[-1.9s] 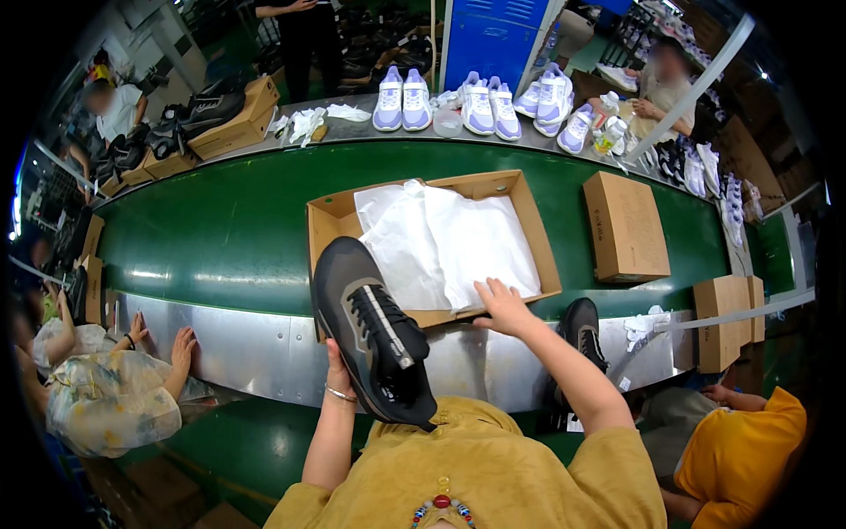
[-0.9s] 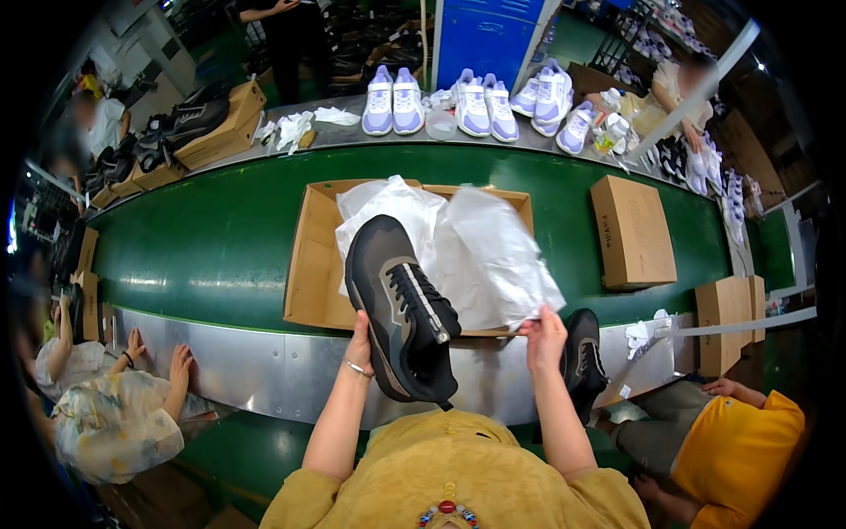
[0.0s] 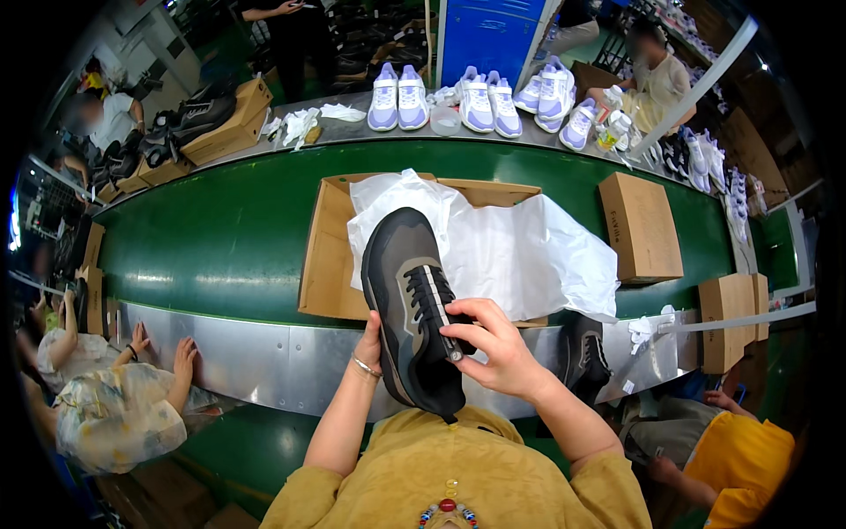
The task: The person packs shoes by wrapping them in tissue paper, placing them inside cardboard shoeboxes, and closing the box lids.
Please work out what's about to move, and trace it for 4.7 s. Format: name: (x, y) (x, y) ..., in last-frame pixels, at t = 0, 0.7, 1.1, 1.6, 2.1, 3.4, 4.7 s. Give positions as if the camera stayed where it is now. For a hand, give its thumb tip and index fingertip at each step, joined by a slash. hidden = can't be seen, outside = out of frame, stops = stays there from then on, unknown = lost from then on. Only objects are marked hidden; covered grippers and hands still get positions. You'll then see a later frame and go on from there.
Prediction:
black and grey sneaker: (412, 311) (473, 253) (495, 230) (514, 238) (497, 243) (467, 267) (473, 300)
white tissue paper: (486, 251) (486, 251) (486, 251) (486, 251) (486, 251) (504, 260) (437, 270)
left hand: (371, 310)/(416, 302) (412, 261)/(439, 263) (444, 248)/(445, 249) (488, 242)/(461, 241) (472, 251)/(449, 250) (459, 251)/(456, 250) (450, 287)/(456, 276)
right hand: (463, 355)/(451, 331) (468, 316)/(497, 274) (478, 282)/(511, 260) (510, 273)/(525, 267) (497, 272)/(507, 270) (444, 297)/(456, 281) (451, 308)/(460, 284)

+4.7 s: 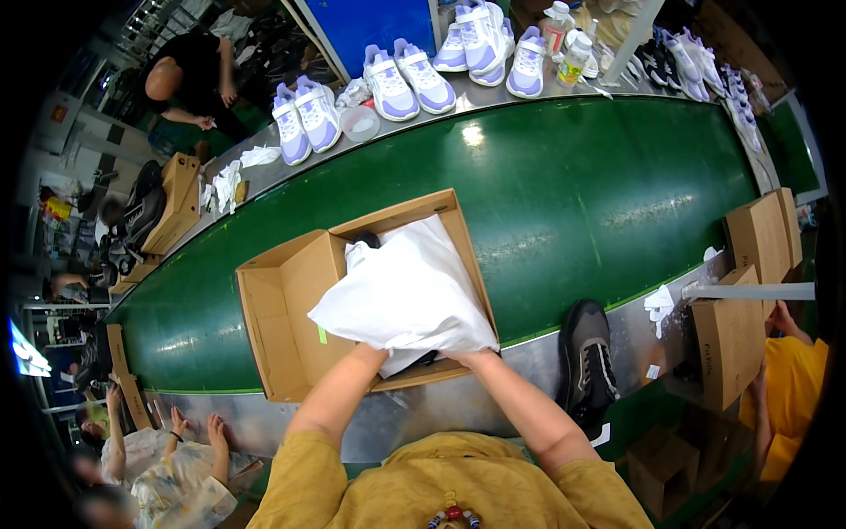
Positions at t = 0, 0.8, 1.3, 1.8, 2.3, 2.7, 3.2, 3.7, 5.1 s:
white tissue paper: (407, 294) (423, 282) (483, 259) (483, 258) (498, 253) (499, 256) (499, 253) (456, 251) (423, 257)
left hand: (418, 318)/(423, 301) (447, 305)/(445, 297) (446, 323)/(443, 308) (448, 317)/(450, 306) (459, 319)/(451, 313) (455, 318)/(454, 304) (452, 309)/(451, 294) (444, 310)/(435, 301) (461, 312)/(466, 292)
right hand: (427, 338)/(431, 307) (457, 339)/(452, 331) (582, 264)/(603, 233) (434, 263)/(439, 235) (442, 232)/(442, 225) (415, 250)/(418, 236) (425, 286)/(425, 268) (631, 382)/(631, 373) (619, 377)/(623, 360)

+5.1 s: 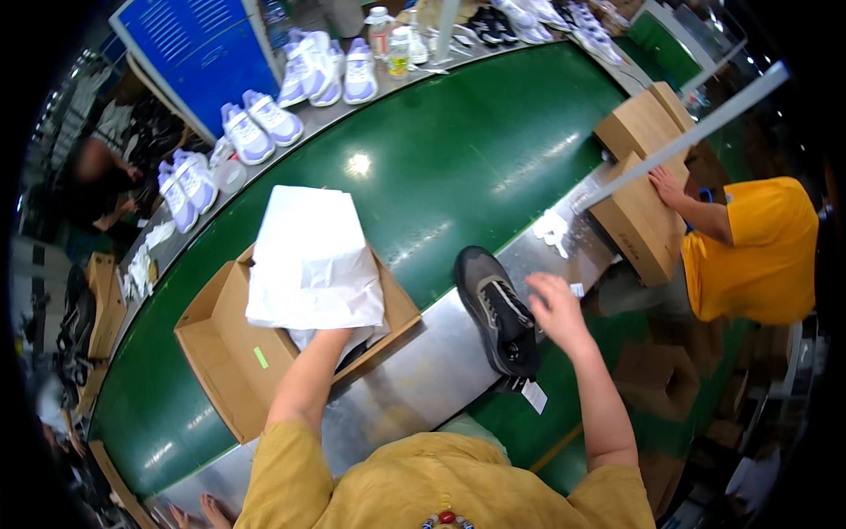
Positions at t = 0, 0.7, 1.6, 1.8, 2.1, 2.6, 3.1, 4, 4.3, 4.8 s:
black and grey sneaker with hang tag: (498, 312) (498, 312) (498, 312) (499, 315) (509, 327) (547, 378) (381, 290) (320, 247) (327, 243) (337, 260)
white tissue paper: (315, 271) (324, 263) (377, 255) (380, 250) (378, 249) (382, 246) (391, 217) (404, 203) (405, 197) (355, 249)
left hand: (372, 311)/(370, 292) (374, 325)/(369, 302) (382, 307)/(378, 267) (384, 308)/(379, 265) (386, 305)/(376, 262) (391, 293)/(369, 273) (391, 280)/(383, 270) (398, 284)/(390, 271) (394, 279)/(387, 262) (382, 277)/(378, 262)
right hand: (531, 302)/(527, 285) (302, 302)/(288, 280) (503, 254)/(507, 239) (476, 274)/(481, 243) (500, 289)/(498, 265) (630, 350)/(634, 279) (502, 274)/(509, 252) (407, 272)/(445, 244) (399, 281)/(426, 250) (388, 290)/(416, 250)

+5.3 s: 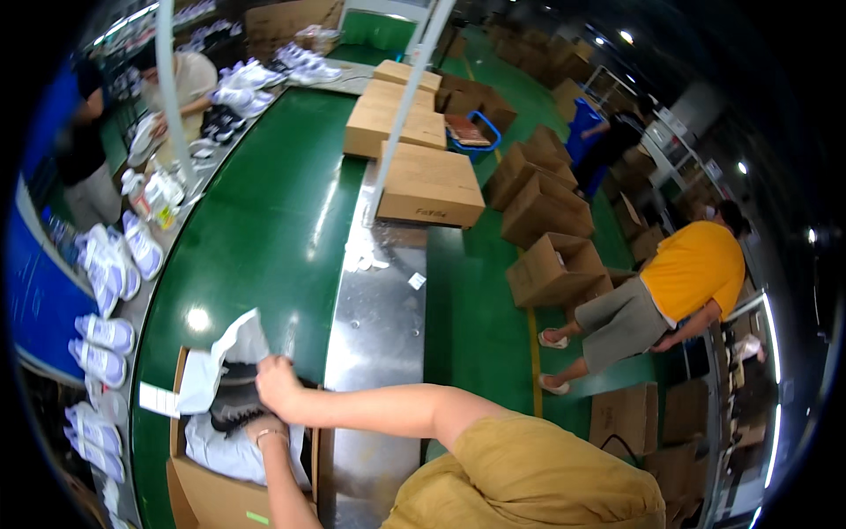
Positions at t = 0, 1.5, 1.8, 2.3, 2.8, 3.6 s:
black and grey sneaker with hang tag: (241, 397) (260, 393) (262, 398) (257, 394) (258, 391) (216, 334)
white tissue paper: (227, 410) (256, 400) (261, 403) (255, 396) (251, 394) (245, 395)
left hand: (277, 405)/(262, 391) (299, 408)/(294, 405) (306, 403)/(297, 407) (299, 406)/(294, 406) (305, 405)/(292, 397) (262, 409)/(251, 403)
right hand: (268, 391)/(267, 373) (271, 406)/(247, 393) (271, 386)/(259, 378) (270, 389)/(257, 383) (273, 387)/(259, 379) (279, 380)/(252, 370)

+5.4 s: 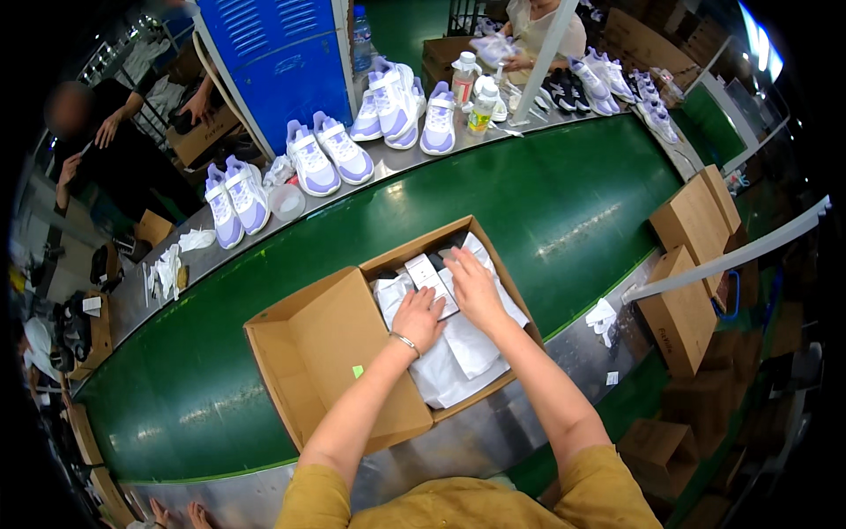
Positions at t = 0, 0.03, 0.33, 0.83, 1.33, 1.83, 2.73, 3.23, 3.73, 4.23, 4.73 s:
cardboard shoebox with hinged lid: (389, 333) (389, 333) (389, 333) (395, 353) (524, 321) (498, 311) (560, 402) (587, 457) stops
white tissue paper: (452, 328) (451, 328) (455, 319) (462, 312) hidden hidden hidden hidden hidden hidden hidden
left hand: (444, 323)/(442, 302) (444, 326)/(439, 305) (336, 359)/(314, 342) (247, 413)/(273, 403) (494, 363)/(489, 313) (495, 325)/(492, 303) outside outside outside outside outside
right hand: (453, 289)/(447, 270) (448, 298)/(441, 278) (448, 317)/(439, 297) (459, 325)/(449, 310) (492, 340)/(489, 325) (559, 361)/(569, 343) (478, 399)/(482, 380) (473, 452)/(473, 439) (462, 458)/(465, 434) stops

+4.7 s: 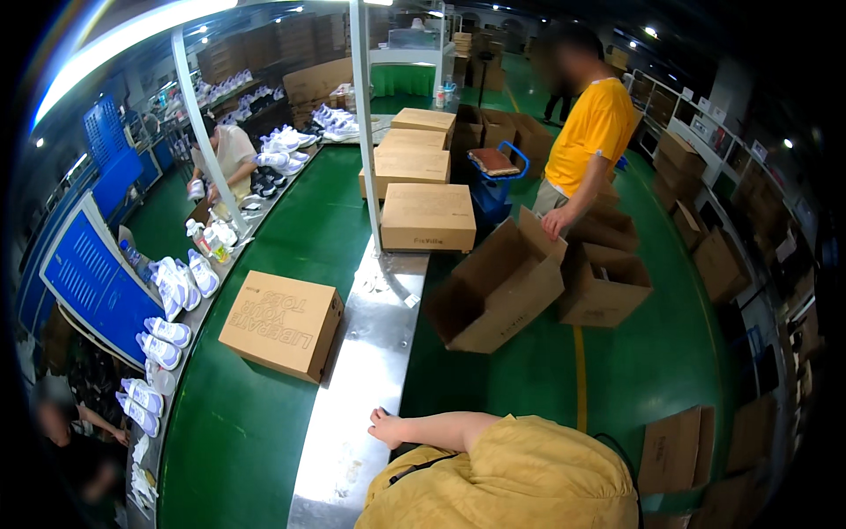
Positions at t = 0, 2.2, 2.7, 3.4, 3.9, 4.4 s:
right hand: (392, 441)/(375, 428) (393, 440)/(376, 428) (395, 442)/(377, 427) (384, 443)/(373, 430) (276, 410)/(280, 414) (321, 405)/(321, 408)

